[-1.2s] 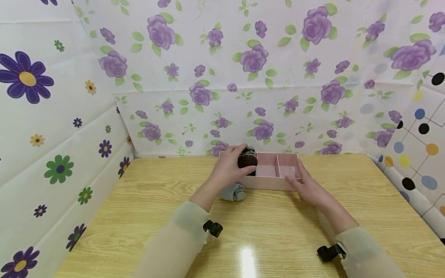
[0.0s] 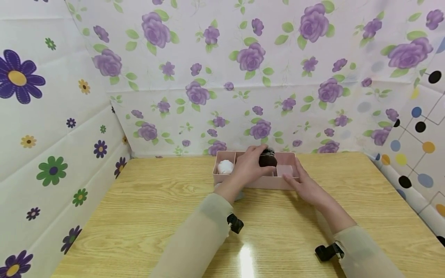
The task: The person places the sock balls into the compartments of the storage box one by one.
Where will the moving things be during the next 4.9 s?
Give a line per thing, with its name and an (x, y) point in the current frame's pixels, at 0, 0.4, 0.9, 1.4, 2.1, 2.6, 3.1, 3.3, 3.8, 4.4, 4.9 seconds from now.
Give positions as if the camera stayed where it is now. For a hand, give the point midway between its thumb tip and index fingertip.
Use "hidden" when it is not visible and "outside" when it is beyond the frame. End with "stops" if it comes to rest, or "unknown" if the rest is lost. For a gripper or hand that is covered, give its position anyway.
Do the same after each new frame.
dark brown striped sock ball: (268, 158) (269, 161) (269, 163) (266, 166) (265, 169) stops
left hand: (267, 155) (268, 157) (268, 159) (266, 159) (262, 160) (251, 167) (239, 180) (237, 184) (234, 189) (242, 196) (236, 192)

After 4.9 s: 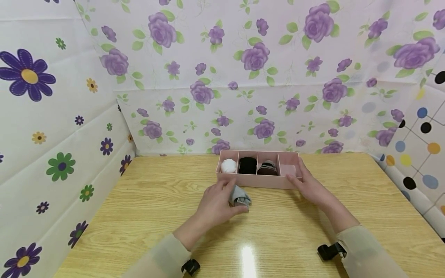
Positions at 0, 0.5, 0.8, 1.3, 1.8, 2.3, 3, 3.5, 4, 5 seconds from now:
light blue-gray sock ball: (240, 197) (240, 197) (241, 198) (242, 200) (248, 190) (258, 173) (270, 158) (277, 156) (283, 158) (290, 169)
left hand: (239, 190) (240, 192) (240, 193) (241, 194) (247, 186) (256, 169) (267, 154) (275, 152) (281, 153) (277, 155)

